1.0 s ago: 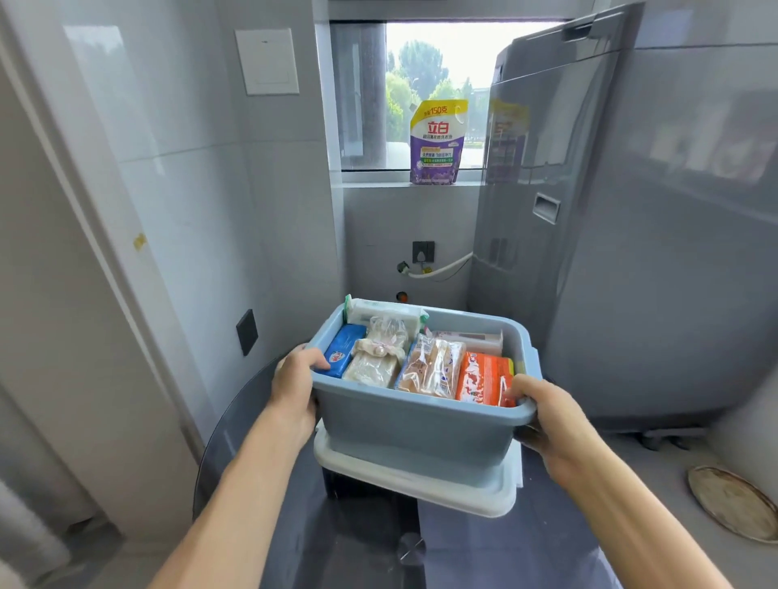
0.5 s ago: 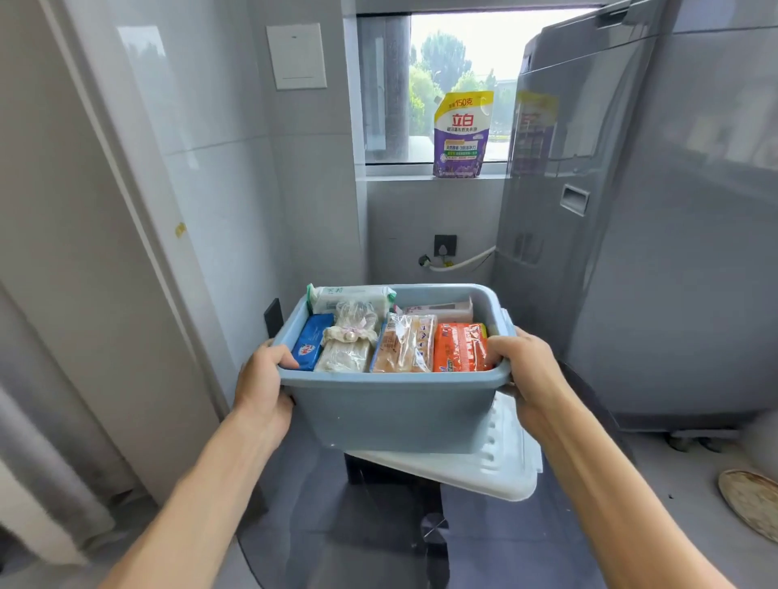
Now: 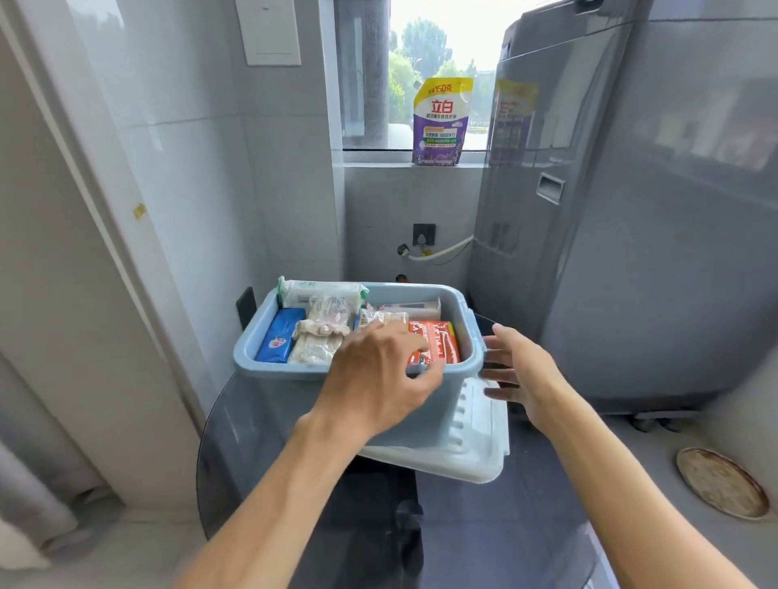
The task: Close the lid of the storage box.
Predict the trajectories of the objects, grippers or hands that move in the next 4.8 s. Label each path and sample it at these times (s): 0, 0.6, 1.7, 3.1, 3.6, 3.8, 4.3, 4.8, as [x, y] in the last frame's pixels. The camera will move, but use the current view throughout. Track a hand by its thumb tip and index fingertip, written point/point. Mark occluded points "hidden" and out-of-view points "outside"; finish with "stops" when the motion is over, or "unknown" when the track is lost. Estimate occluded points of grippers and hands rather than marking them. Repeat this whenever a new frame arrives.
light blue storage box: [359, 364] [340, 358] [407, 392] stops
white box lid with handle: [450, 447] [453, 408] [403, 292] [404, 316] [396, 316] stops
left hand: [442, 358]/[422, 354] [441, 360]/[406, 354] [322, 290]/[319, 293] [315, 316]/[312, 339] [306, 315]/[303, 339] [306, 318]/[299, 348] [313, 308]/[301, 326] [327, 341]/[328, 338]
right hand: [489, 336]/[476, 354] [483, 405]/[487, 405] [500, 297]/[501, 287] [498, 314]/[523, 345] [500, 312]/[515, 336] [502, 312]/[517, 338] [493, 317]/[490, 329] [486, 345]/[494, 333]

